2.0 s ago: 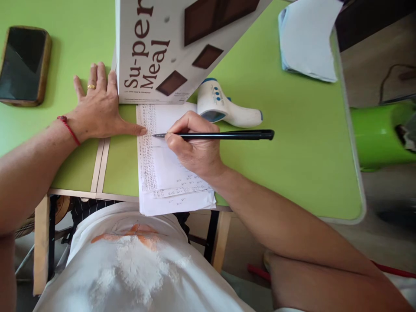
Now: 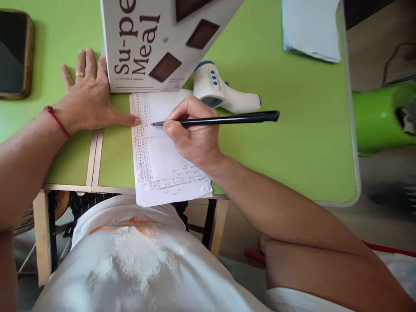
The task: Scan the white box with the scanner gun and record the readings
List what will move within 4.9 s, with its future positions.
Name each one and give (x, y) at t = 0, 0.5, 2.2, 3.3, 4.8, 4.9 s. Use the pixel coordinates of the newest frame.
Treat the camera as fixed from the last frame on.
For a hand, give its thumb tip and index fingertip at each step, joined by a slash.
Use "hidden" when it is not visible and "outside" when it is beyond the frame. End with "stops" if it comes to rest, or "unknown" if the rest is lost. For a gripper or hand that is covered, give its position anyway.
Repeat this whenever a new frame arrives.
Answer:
white NutriMotion Su-per Meal box: (164, 30) (164, 30) outside (175, 64) (174, 40) outside
white and blue scanner gun: (220, 91) (220, 91) (206, 89) hidden hidden hidden
black pen: (216, 120) (214, 122) (176, 144) stops
left hand: (143, 132)/(112, 54) (142, 131)/(108, 57) (136, 74)/(117, 11) (138, 133)/(141, 76) (138, 121)/(134, 74) (139, 97)/(128, 55)
right hand: (163, 124)/(165, 133) (160, 125)/(167, 132) (212, 107)/(204, 85) (174, 176)/(187, 151) (197, 156)/(208, 140) (228, 132)/(254, 112)

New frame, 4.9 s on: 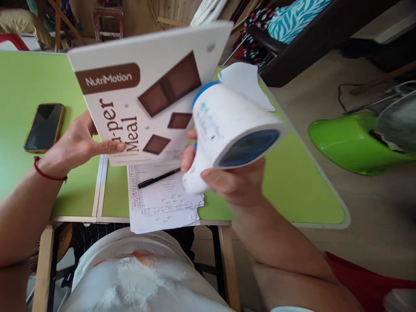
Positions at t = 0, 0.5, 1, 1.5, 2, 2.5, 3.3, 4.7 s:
white NutriMotion Su-per Meal box: (144, 97) (147, 91) (153, 96) stops
white and blue scanner gun: (226, 134) (183, 142) (184, 146) stops
black pen: (161, 177) (161, 177) (160, 172) (184, 166) (174, 167) stops
left hand: (132, 150)/(126, 125) (132, 131)/(118, 106) (132, 155)/(113, 114) (139, 162)/(114, 119) stops
right hand: (187, 169)/(197, 158) (187, 155)/(182, 143) (188, 170)/(185, 175) (156, 166)/(157, 165) (152, 165)/(157, 172) stops

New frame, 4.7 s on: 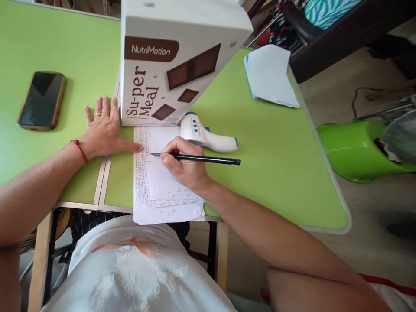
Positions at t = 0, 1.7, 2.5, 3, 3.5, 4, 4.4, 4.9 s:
white NutriMotion Su-per Meal box: (174, 66) hidden (173, 99) (173, 100) (172, 100) (170, 100) (169, 100) (156, 57)
white and blue scanner gun: (202, 134) (202, 134) (225, 140) (209, 140) (211, 138) (223, 133) (224, 132) (209, 124)
black pen: (196, 159) (165, 172) stops
right hand: (163, 155)/(169, 162) (207, 148)/(201, 137) (197, 176)/(190, 166) (179, 169)/(179, 162) (178, 169)/(179, 162) (182, 171)/(180, 161) (180, 171)/(178, 161) (205, 143)/(201, 122)

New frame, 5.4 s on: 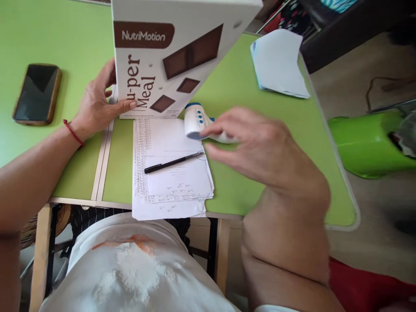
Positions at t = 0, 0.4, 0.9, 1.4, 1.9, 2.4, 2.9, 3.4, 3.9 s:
black pen: (174, 162) (227, 121) (204, 152) (197, 156) (199, 155) (198, 155) (199, 156) (201, 153) (202, 153)
left hand: (143, 106)/(130, 60) (140, 132)/(117, 85) (145, 150)/(122, 95) (146, 151)/(123, 95) (145, 151)/(122, 94) stops
right hand: (204, 142)/(195, 136) (190, 147)/(191, 148) (159, 147)/(168, 154) (156, 151)/(163, 157) (158, 151)/(166, 158) (157, 150)/(166, 157) (162, 152)/(169, 158) (161, 149)/(171, 157) (162, 148)/(172, 157)

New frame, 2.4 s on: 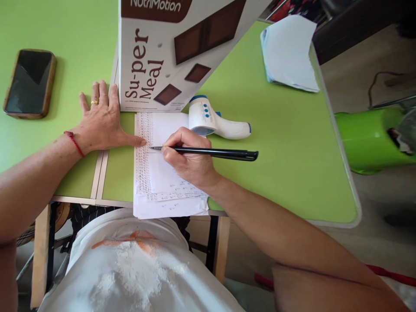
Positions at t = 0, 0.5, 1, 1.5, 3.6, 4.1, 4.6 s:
white NutriMotion Su-per Meal box: (177, 47) (177, 47) (177, 47) (177, 47) (170, 50) (157, 117) (160, 119)
white and blue scanner gun: (212, 120) (212, 120) (212, 120) (212, 120) hidden (247, 195) (205, 178)
black pen: (204, 152) (206, 153) (208, 150) (210, 150) (184, 161) stops
left hand: (146, 147)/(123, 84) (146, 146)/(121, 84) (145, 147)/(121, 84) (144, 146)/(122, 82) (139, 122)/(135, 83) (134, 163)/(142, 122) (128, 165)/(131, 125)

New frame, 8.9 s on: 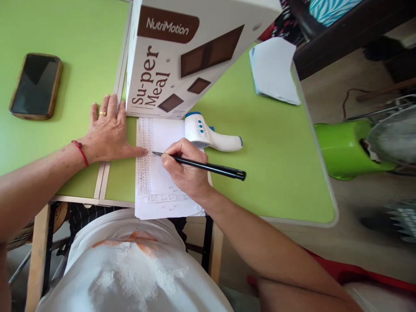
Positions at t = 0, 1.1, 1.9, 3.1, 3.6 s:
white NutriMotion Su-per Meal box: (185, 55) (185, 55) (185, 55) (185, 55) (179, 45)
black pen: (200, 165) (201, 165) (203, 164) (171, 177) (167, 161)
right hand: (164, 154)/(169, 163) (164, 157)/(171, 164) (167, 154)/(174, 163) (195, 168)/(189, 176) (202, 146)/(201, 124)

